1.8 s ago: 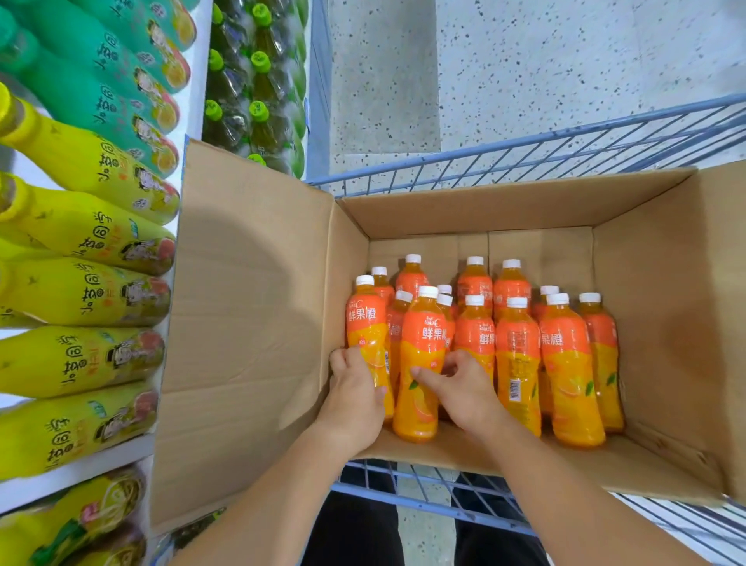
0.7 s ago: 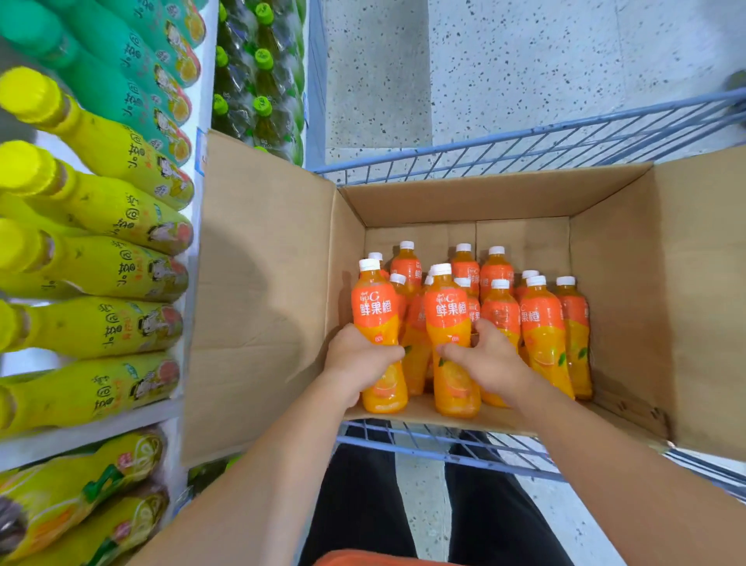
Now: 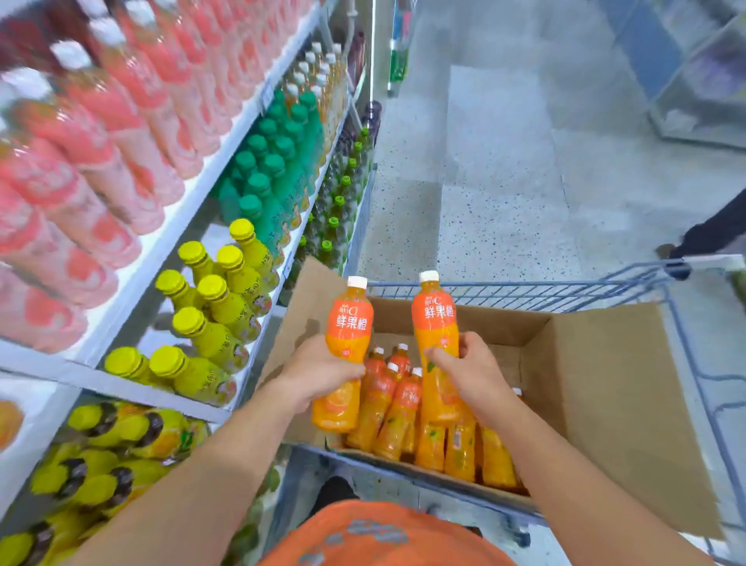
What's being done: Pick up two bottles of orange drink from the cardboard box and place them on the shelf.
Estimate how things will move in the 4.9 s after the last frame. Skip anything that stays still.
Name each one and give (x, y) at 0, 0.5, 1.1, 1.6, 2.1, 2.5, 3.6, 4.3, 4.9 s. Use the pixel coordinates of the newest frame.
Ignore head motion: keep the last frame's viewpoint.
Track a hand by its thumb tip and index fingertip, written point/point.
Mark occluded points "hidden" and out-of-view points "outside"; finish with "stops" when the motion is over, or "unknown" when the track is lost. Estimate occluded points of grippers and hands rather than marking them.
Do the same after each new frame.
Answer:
orange drink bottle: (345, 356) (301, 356) hidden hidden hidden hidden hidden hidden hidden
orange drink bottle: (437, 348) (422, 309) outside hidden hidden hidden hidden hidden hidden
left hand: (363, 373)/(355, 369) (332, 365)/(304, 352) unknown
right hand: (425, 348)/(442, 344) (392, 311)/(409, 287) outside unknown

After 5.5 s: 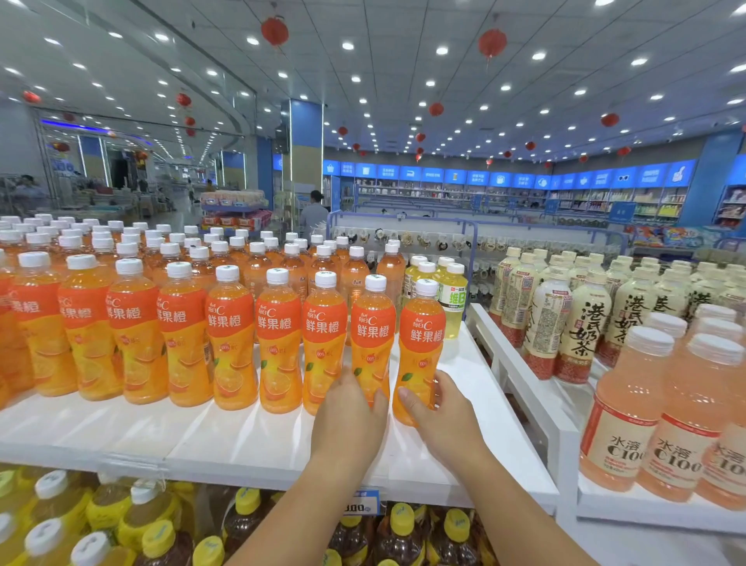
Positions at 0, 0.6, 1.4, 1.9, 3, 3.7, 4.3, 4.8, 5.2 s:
left hand: (379, 384)/(358, 359) (423, 411)/(413, 404) outside unknown
right hand: (402, 387)/(413, 373) (466, 410)/(471, 399) outside unknown

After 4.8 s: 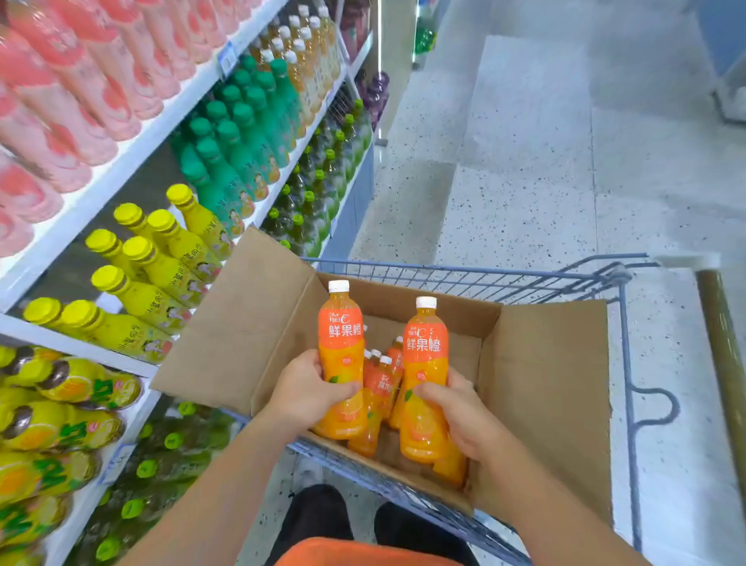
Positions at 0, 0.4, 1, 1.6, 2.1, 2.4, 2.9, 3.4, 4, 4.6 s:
orange drink bottle: (340, 359) (192, 341) outside hidden hidden hidden hidden hidden hidden hidden
orange drink bottle: (424, 379) (322, 332) outside hidden outside outside outside outside outside outside
left hand: (358, 386)/(342, 364) (237, 359)/(212, 337) outside unknown
right hand: (408, 390)/(408, 369) (299, 349)/(307, 327) outside unknown

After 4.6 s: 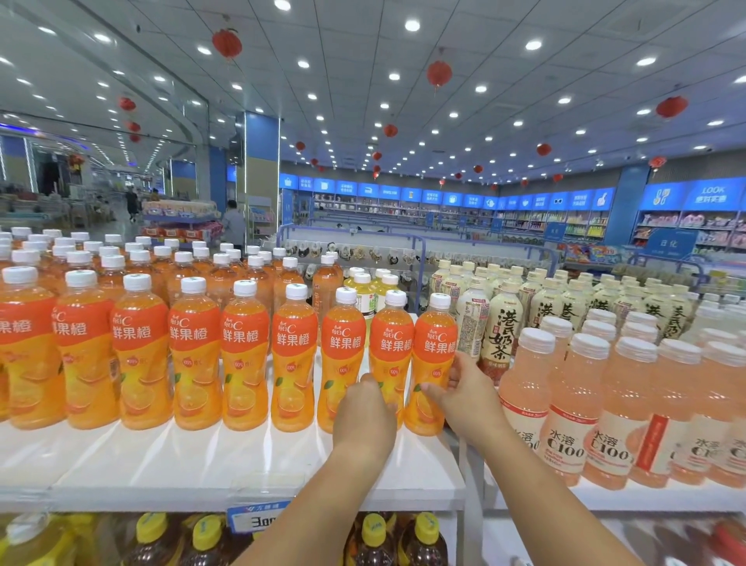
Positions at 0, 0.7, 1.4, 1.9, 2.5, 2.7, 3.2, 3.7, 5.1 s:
orange drink bottle: (431, 364) (430, 364) (438, 380) stops
left hand: (392, 394)/(380, 380) (395, 377)/(387, 378) (379, 421)/(403, 416) outside unknown
right hand: (421, 385)/(432, 357) (424, 377)/(442, 347) (432, 429)/(432, 408) outside unknown

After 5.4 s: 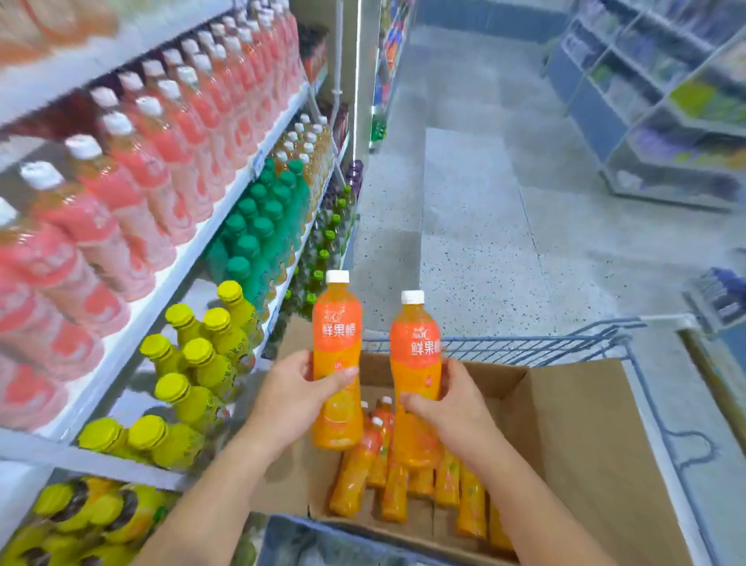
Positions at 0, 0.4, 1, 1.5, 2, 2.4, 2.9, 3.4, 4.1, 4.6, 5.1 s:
orange drink bottle: (337, 359) (161, 384) hidden hidden hidden hidden hidden hidden hidden hidden hidden
orange drink bottle: (415, 379) (309, 352) hidden hidden hidden hidden hidden hidden hidden hidden hidden
left hand: (347, 371)/(338, 364) (196, 396)/(175, 380) unknown
right hand: (397, 394)/(419, 367) (282, 386)/(306, 326) unknown

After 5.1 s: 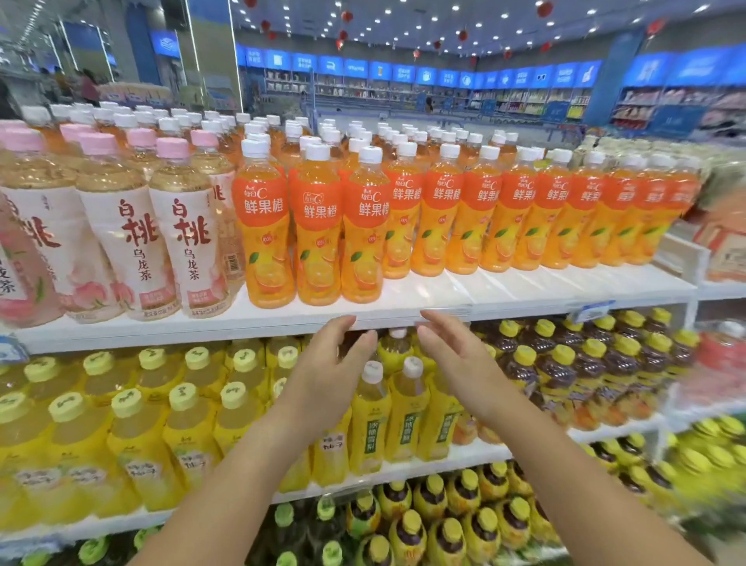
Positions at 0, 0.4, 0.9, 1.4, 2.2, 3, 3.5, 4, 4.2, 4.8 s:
left hand: (368, 326)/(355, 309) (541, 474)/(519, 446) outside outside outside outside outside outside outside outside
right hand: (420, 328)/(419, 307) (644, 497)/(619, 458) outside outside outside outside outside outside outside outside

